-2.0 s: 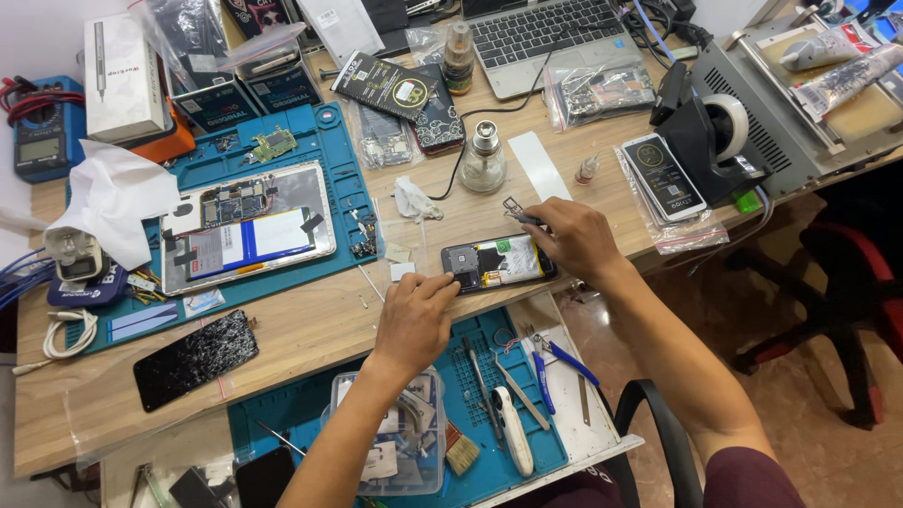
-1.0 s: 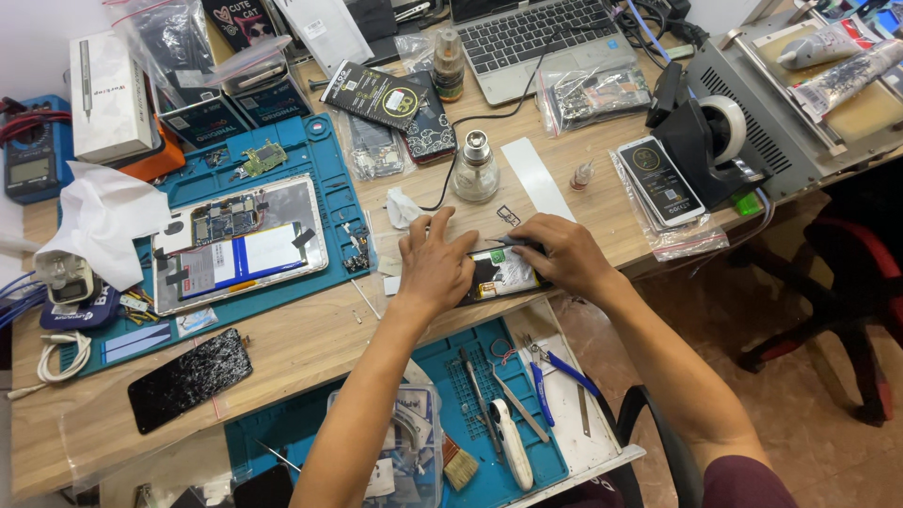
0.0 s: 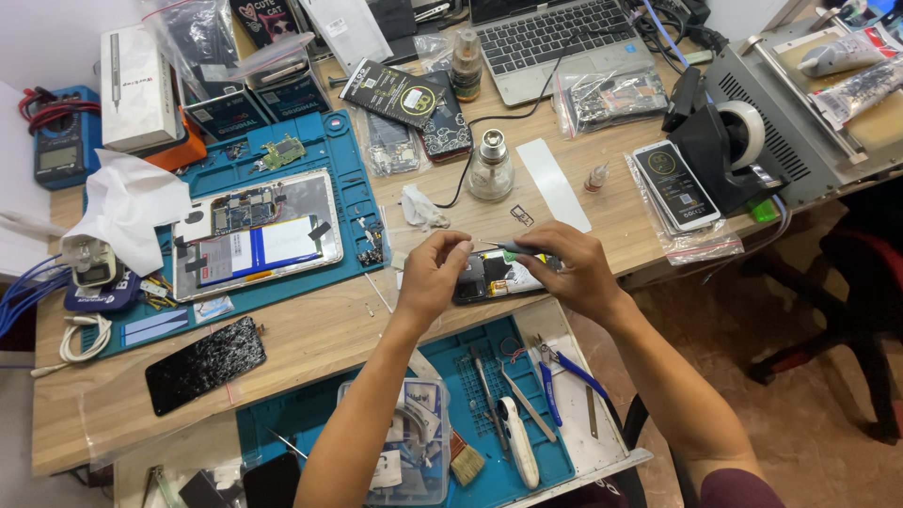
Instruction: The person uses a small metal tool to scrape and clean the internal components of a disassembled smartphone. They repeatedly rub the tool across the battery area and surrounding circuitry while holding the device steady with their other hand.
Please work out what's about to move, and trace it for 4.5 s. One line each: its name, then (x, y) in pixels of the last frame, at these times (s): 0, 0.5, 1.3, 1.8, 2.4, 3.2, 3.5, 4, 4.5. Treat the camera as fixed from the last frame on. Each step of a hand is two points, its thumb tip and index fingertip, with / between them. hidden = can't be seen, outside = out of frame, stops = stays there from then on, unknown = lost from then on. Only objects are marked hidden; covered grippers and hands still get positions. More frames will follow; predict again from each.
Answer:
small grey precision screwdriver: (519, 250) (499, 273) (494, 275) (498, 266) (474, 289) hidden hidden hidden hidden
opened smartphone with exposed battery: (499, 274) (499, 274) (499, 274) (499, 274) (481, 277) (461, 294) (462, 291) stops
left hand: (467, 244)/(470, 237) (457, 265)/(462, 266) (451, 258)/(455, 261) (438, 260)/(454, 259) (440, 291)/(451, 274) (446, 305)/(448, 287) stops
right hand: (514, 255)/(512, 242) (502, 282)/(499, 268) (492, 280)/(491, 266) (496, 271)/(497, 255) (469, 296)/(470, 287) (452, 295)/(449, 276) (446, 297)/(455, 274) (454, 294)/(448, 278) (446, 291)/(462, 278)

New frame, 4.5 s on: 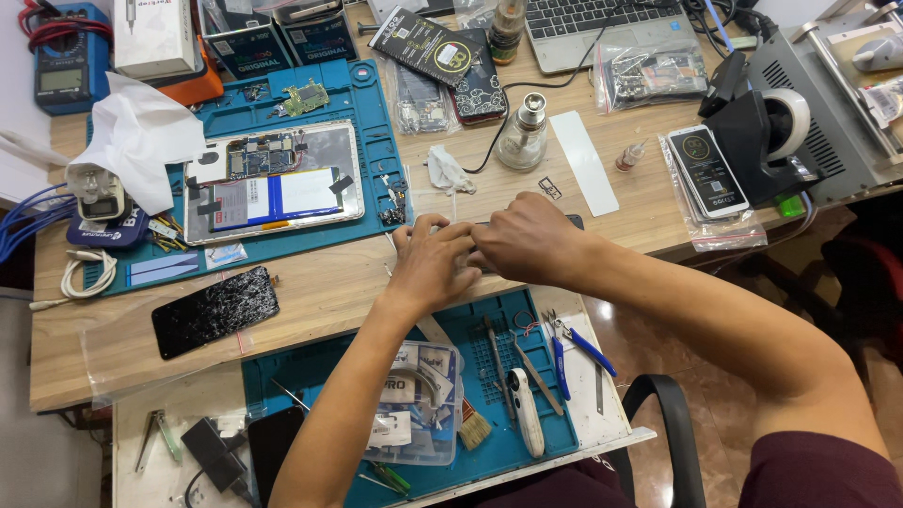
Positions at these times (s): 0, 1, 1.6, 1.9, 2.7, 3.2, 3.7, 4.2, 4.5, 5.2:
small grey precision screwdriver: hidden (512, 220) (598, 200) (598, 198) (612, 236) (643, 241) (653, 244) (662, 232) (640, 231) (605, 225)
opened smartphone with exposed battery: (494, 255) (525, 248) (545, 238) (543, 237) (542, 240) (542, 240) (542, 240) (544, 237) (537, 240) (526, 241)
left hand: (474, 275)/(477, 253) (477, 272)/(478, 244) (547, 258)/(525, 212) (546, 252)/(525, 208) (558, 225)/(554, 225) (587, 231)/(582, 228) (595, 233)/(590, 230) (567, 266)/(567, 220) (555, 268)/(554, 227) (545, 271)/(541, 228)
right hand: (478, 254)/(494, 243) (508, 224)/(507, 213) (591, 205)/(594, 193) (594, 203)/(595, 193) (601, 242)/(607, 230) (634, 249)/(644, 234) (639, 253)/(649, 239) (654, 242)/(662, 225) (636, 235)/(638, 222) (600, 233)/(602, 219)

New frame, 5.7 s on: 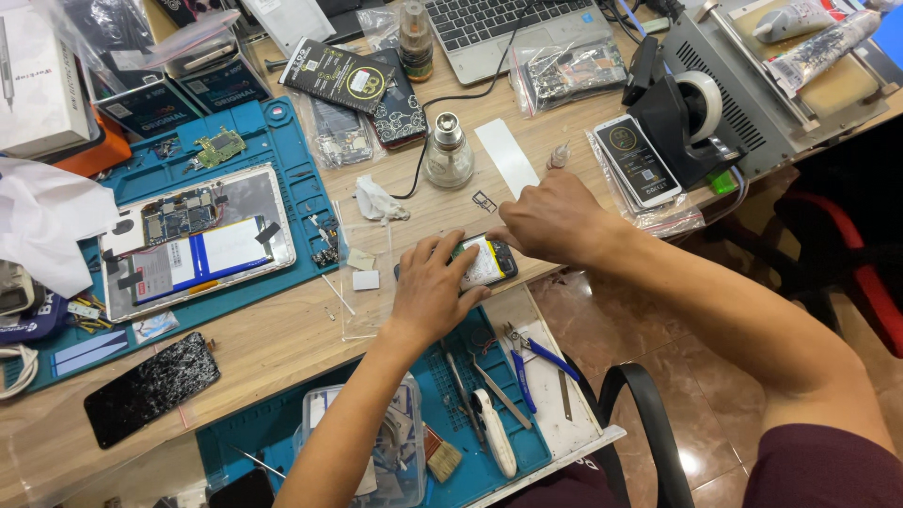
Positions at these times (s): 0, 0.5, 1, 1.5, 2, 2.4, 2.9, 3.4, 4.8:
small grey precision screwdriver: (504, 236) (514, 234) (511, 234) (510, 233) (512, 232) (513, 201) (501, 215) (502, 218) (530, 234)
left hand: (486, 290)/(475, 248) (485, 289)/(477, 250) (485, 288)/(475, 250) (484, 289)/(475, 249) (485, 289)/(477, 249) (483, 288)/(477, 249) (483, 268)/(457, 229) (485, 255)/(455, 225) (473, 230)/(472, 230)
right hand: (496, 231)/(523, 221) (519, 248)/(508, 221) (511, 240)/(520, 226) (504, 238)/(524, 216) (510, 240)/(516, 223) (512, 206)/(510, 195) (497, 222)/(490, 210) (498, 224)/(495, 211) (524, 241)/(526, 225)

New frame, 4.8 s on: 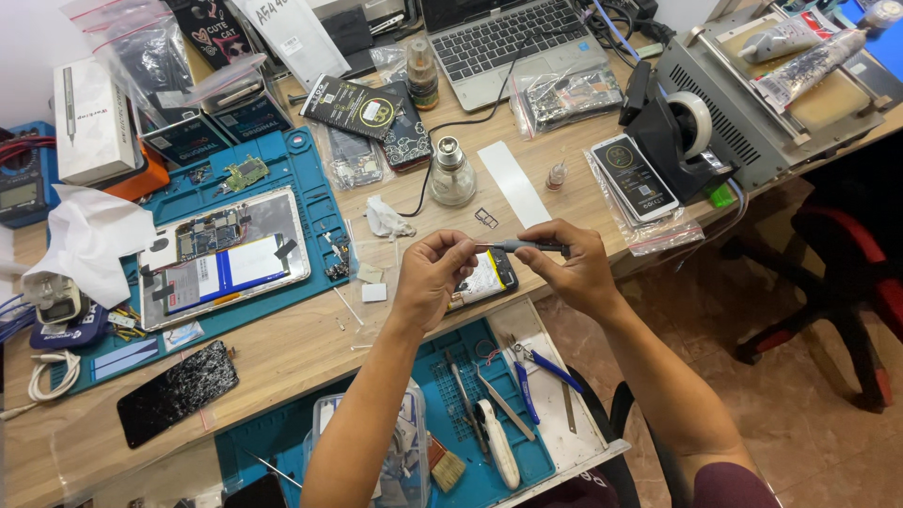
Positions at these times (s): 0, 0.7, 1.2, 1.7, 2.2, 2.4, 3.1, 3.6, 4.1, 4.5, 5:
small grey precision screwdriver: (523, 246) (530, 248) (528, 248) (533, 238) (524, 244) (520, 245) (505, 241) (504, 244) (506, 241) (504, 241) (519, 231)
left hand: (472, 244)/(471, 244) (484, 238)/(485, 240) (482, 242)/(485, 244) (487, 287)/(473, 253) (479, 301)/(472, 262) (481, 300)/(473, 261) (444, 249)/(445, 240) (444, 241)/(440, 243) (471, 278)/(475, 270) (470, 276)/(475, 264) (473, 268)/(468, 248)
right hand: (518, 252)/(520, 238) (526, 253)/(530, 241) (523, 254)/(527, 240) (525, 245)/(528, 231) (520, 251)/(520, 237) (516, 251)/(517, 239) (504, 248)/(512, 235) (497, 246)/(523, 230) (506, 252)/(495, 228) (501, 253)/(505, 228) (511, 239)/(512, 227)

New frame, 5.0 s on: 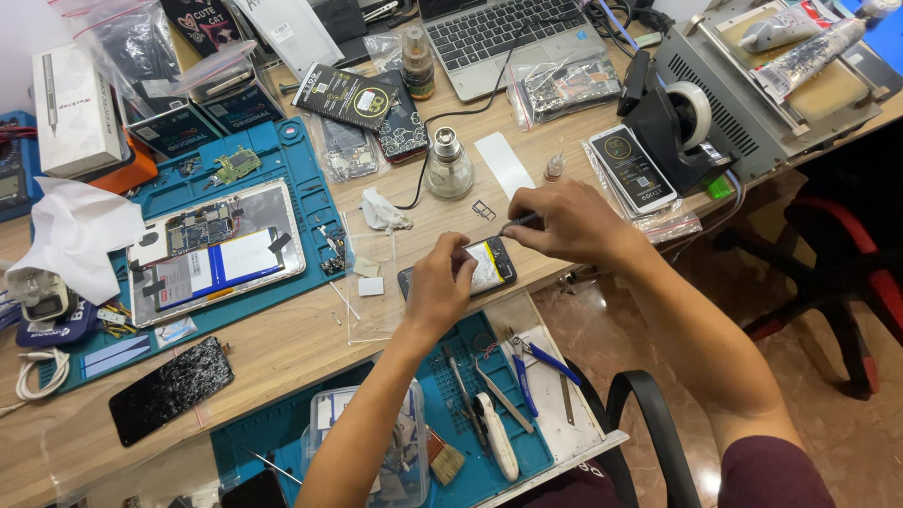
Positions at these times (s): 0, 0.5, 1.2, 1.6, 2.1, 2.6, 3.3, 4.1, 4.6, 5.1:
small grey precision screwdriver: (519, 223) (533, 246) (532, 248) (539, 252) (534, 253) (526, 249) (510, 250) stops
left hand: (472, 261)/(467, 240) (478, 245)/(463, 229) (483, 246)/(464, 230) (487, 289)/(473, 239) (484, 290)/(469, 238) (483, 290)/(468, 239) (436, 252)/(434, 227) (448, 233)/(443, 232) (423, 224)/(425, 225) (444, 238)/(444, 231)
right hand: (511, 232)/(512, 219) (528, 252)/(528, 236) (527, 252)/(528, 239) (535, 257)/(532, 243) (526, 258)/(528, 248) (518, 256)/(529, 246) (507, 252)/(531, 237) (508, 261)/(518, 239) (505, 259)/(526, 240) (508, 258)/(526, 240)

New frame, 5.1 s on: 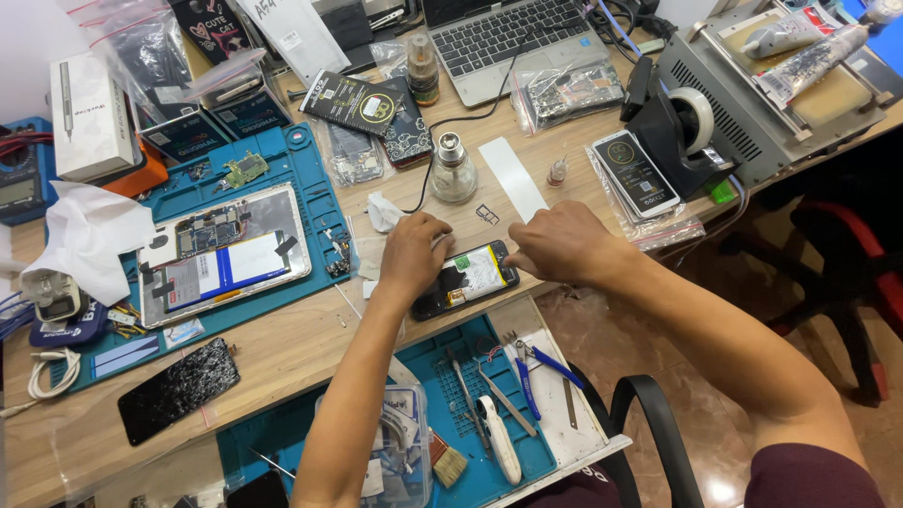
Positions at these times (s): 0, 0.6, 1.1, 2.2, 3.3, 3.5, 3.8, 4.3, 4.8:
small grey precision screwdriver: (515, 255) (517, 256) (515, 253) (539, 250) (545, 259) (541, 276) (536, 279) (517, 277) (511, 272)
left hand: (449, 239)/(448, 233) (456, 237)/(452, 238) (488, 270)/(485, 251) (478, 240)/(465, 226) (490, 258)/(464, 230) (488, 290)/(474, 246) (487, 293)/(470, 242) (487, 293)/(466, 241) (430, 240)/(430, 223)
right hand: (512, 260)/(530, 242) (515, 262)/(527, 239) (511, 258)/(531, 237) (525, 254)/(523, 239) (537, 263)/(539, 249) (535, 283)/(531, 270) (531, 284)/(529, 272) (513, 283)/(522, 265) (507, 276)/(528, 263)

